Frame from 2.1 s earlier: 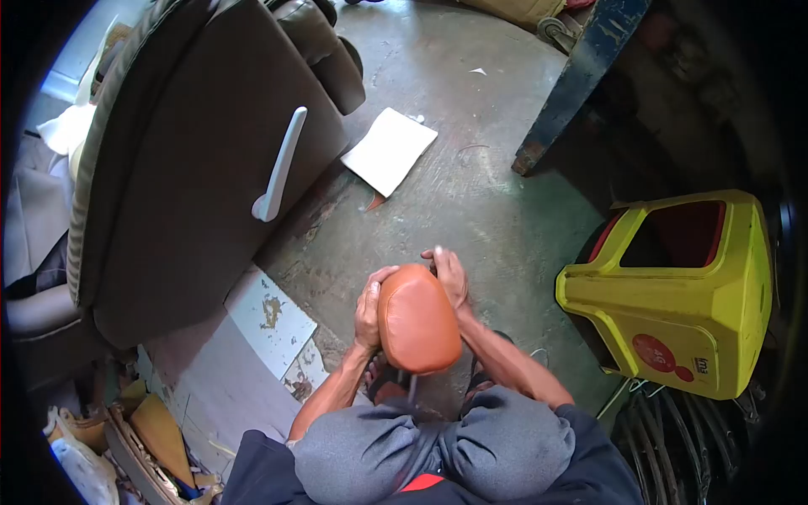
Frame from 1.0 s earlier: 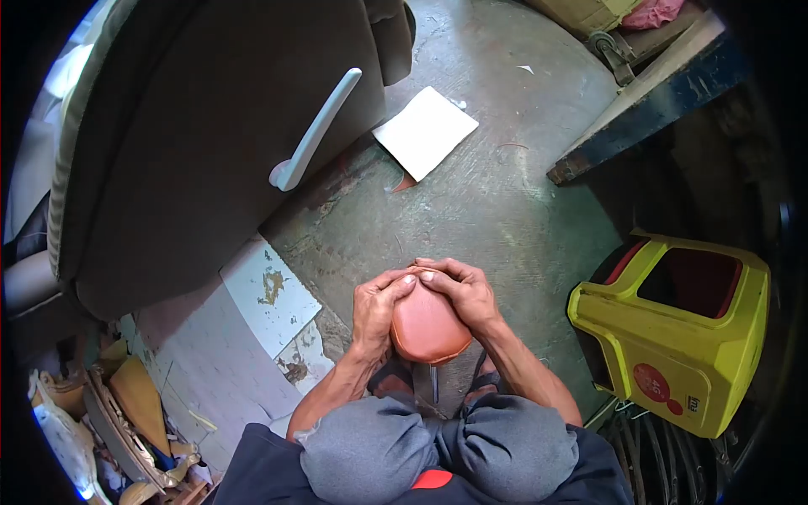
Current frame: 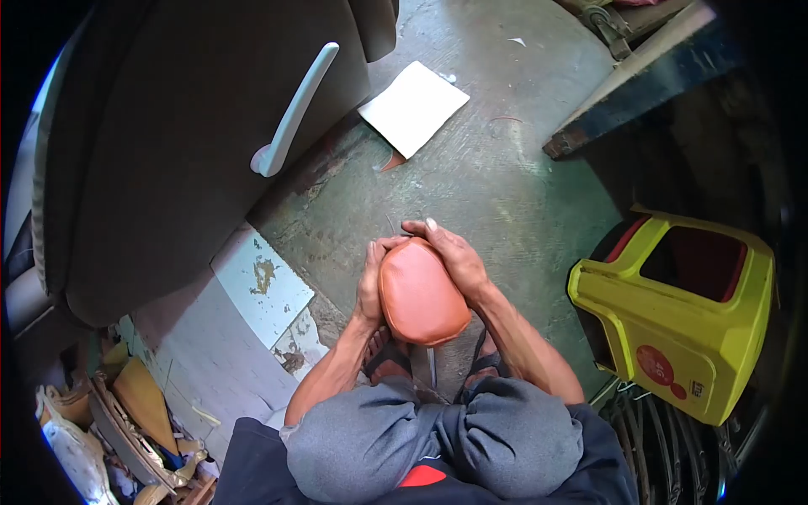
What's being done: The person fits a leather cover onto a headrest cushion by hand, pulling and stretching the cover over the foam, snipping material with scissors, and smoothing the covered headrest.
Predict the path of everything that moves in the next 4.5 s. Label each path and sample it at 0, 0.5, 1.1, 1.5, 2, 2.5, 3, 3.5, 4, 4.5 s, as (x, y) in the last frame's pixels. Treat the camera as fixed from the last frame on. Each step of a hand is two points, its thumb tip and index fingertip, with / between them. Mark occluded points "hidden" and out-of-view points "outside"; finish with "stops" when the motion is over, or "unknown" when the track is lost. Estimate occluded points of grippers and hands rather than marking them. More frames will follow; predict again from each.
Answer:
orange-brown leather-covered headrest: (422, 293) (439, 288) (454, 292) (462, 268) (463, 298) (455, 291) (454, 291) (464, 280) (458, 293) (462, 289)
left hand: (367, 245)/(401, 239) (385, 241)/(419, 255) (396, 273)/(410, 274) (413, 234)/(421, 229) (390, 228)/(410, 228) (399, 240)/(429, 252) (398, 251)/(422, 260) (461, 241)/(450, 248) (410, 245)/(424, 259) (384, 253)/(409, 253)
right hand: (426, 223)/(401, 232) (478, 235)/(442, 234) (505, 262)/(510, 246) (518, 275)/(523, 252) (517, 322)/(522, 314) (477, 282)/(489, 257) (511, 263)/(505, 265) (488, 242)/(486, 252) (530, 260)/(498, 265) (542, 243)/(514, 254)

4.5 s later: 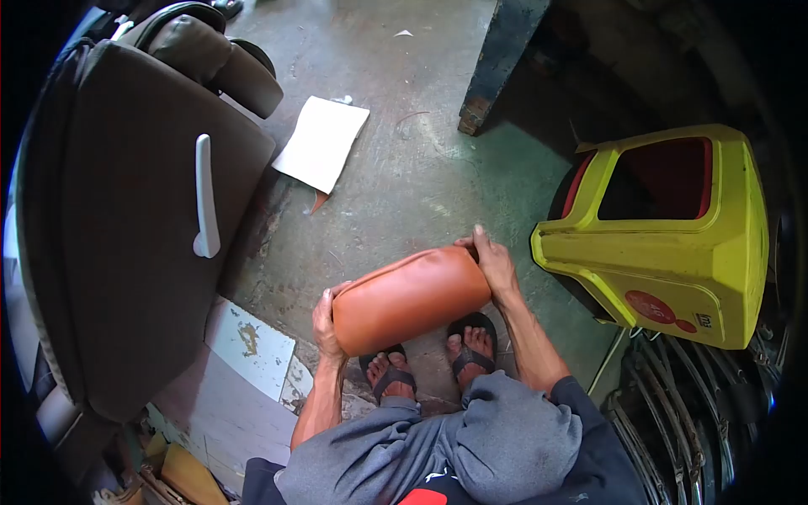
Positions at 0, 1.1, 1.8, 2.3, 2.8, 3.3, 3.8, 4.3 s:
orange-brown leather-covered headrest: (410, 299) (417, 307) (416, 306) (416, 305) (417, 308) (421, 310) (423, 304) (437, 303)
left hand: (325, 292)/(351, 283) (439, 242)/(435, 239) (437, 244)/(432, 240) (424, 212)/(426, 224) (450, 235)/(445, 239) (446, 249)/(447, 244) (454, 257)/(453, 251) (468, 242)/(461, 240)
right hand: (477, 226)/(458, 246) (455, 263)/(450, 245) unknown

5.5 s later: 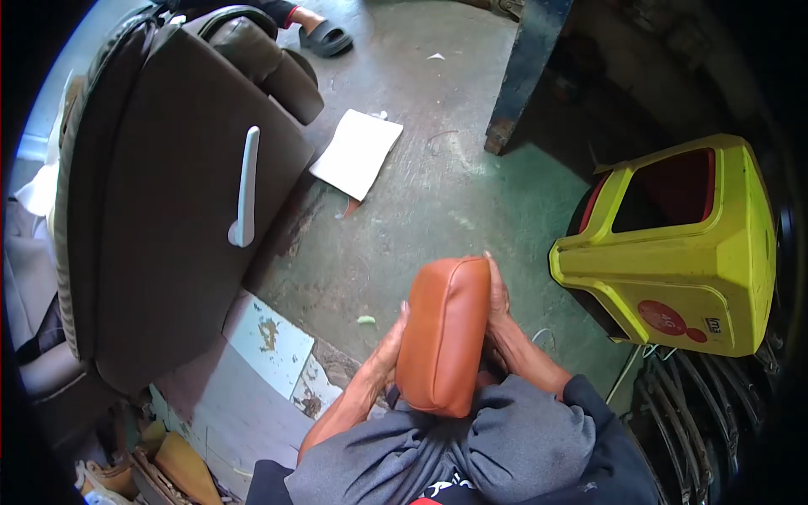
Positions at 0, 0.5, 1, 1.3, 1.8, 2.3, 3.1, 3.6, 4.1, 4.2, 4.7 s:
orange-brown leather-covered headrest: (444, 335) (432, 300) (451, 301) (443, 295) (434, 290) (443, 303) (412, 344) (404, 347) (379, 348) stops
left hand: (404, 299)/(438, 305) (376, 279)/(410, 277) (391, 284)/(414, 282) (396, 278)/(420, 277) (363, 277)/(383, 276) (405, 287)/(401, 281) (423, 328)/(406, 289) (397, 317)/(395, 297) (378, 325)/(374, 296) (379, 321)/(376, 294) (373, 310)/(377, 300)
right hand: (490, 253)/(461, 260) (480, 253)/(462, 229) (522, 250)/(484, 228) (489, 244)/(481, 254) (476, 240)/(472, 251) (507, 283)/(488, 283) (431, 323)/(423, 283) (411, 311)/(405, 295) (390, 330)/(376, 299) (392, 328)/(384, 303) (395, 313)/(388, 295)

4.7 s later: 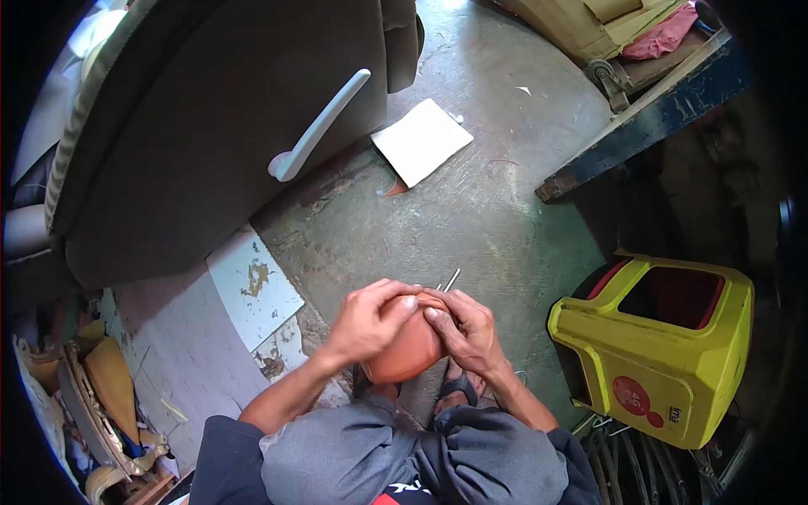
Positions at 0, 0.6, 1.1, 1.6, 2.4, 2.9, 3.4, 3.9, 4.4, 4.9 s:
orange-brown leather-covered headrest: (405, 336) (408, 353) (408, 352) (408, 339) (408, 330) (407, 335) (416, 357) (424, 360) (415, 356) (419, 342)
left hand: (412, 300)/(414, 292) (418, 341)/(415, 300) (416, 329)/(416, 301) (415, 315)/(413, 293) (410, 289)/(414, 276) (418, 304)/(421, 298) (427, 327)/(430, 311) (433, 353)/(430, 318) (424, 335)/(432, 315) (420, 348)/(443, 328)
right hand: (433, 311)/(429, 291) (433, 340)/(429, 306) (428, 331)/(424, 301) (431, 325)/(426, 285) (431, 293)/(431, 287) (426, 308)/(427, 299) (441, 339)/(457, 332) (445, 353)/(448, 333) (448, 332)/(439, 324) (445, 357)/(449, 348)

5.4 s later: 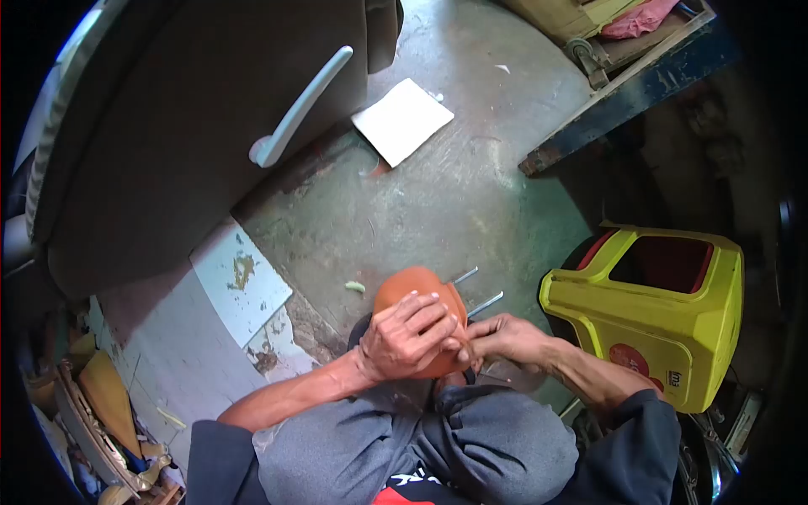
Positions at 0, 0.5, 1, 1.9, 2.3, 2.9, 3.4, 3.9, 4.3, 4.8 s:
orange-brown leather-covered headrest: (420, 322) (415, 323) (432, 318) (423, 309) (436, 312) (442, 312) (450, 308) (462, 291) (463, 273) (459, 269)
left hand: (453, 342)/(452, 320) (446, 349)/(443, 319) (457, 337)/(456, 310) (448, 330)/(439, 295) (452, 316)/(443, 278) (453, 296)/(454, 276) (465, 333)/(457, 272) (458, 306)/(445, 257) (461, 304)/(455, 249) (447, 315)/(459, 280)
right hand: (461, 355)/(458, 356) (458, 335)/(467, 350) (477, 325)/(469, 328) (476, 303)/(468, 313) (477, 295)/(467, 309) (477, 288)/(466, 300) (494, 277)/(483, 283) (486, 276)/(495, 242) (504, 236)/(497, 225) (472, 240)/(481, 209)

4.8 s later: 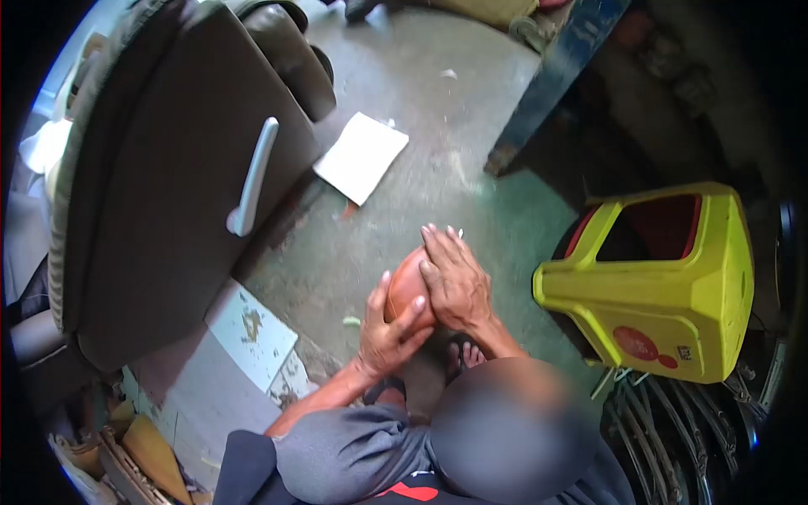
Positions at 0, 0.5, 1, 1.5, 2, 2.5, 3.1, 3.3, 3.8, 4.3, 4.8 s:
orange-brown leather-covered headrest: (420, 294) (409, 300) (400, 295) (376, 312) (374, 325) (370, 345) (400, 336) (401, 331) (399, 328) (409, 327) (403, 320)
left hand: (425, 336)/(420, 305) (407, 299)/(388, 264) (387, 293)/(366, 259) (376, 307)/(361, 266) (374, 301)/(377, 279) (354, 347)/(359, 330) (374, 327)/(370, 309) (373, 319)/(372, 311) (367, 307)/(368, 303) (369, 307)/(363, 294) (437, 331)/(427, 303)
right hand: (424, 265)/(430, 232) (420, 268)/(422, 241) (443, 257)/(449, 228) (395, 307)/(399, 269) (402, 314)/(398, 285) (399, 323)/(398, 309) (386, 324)/(398, 317) (404, 326)/(411, 315) (407, 309)/(414, 299) (449, 302)/(451, 292) (464, 286)/(453, 291)

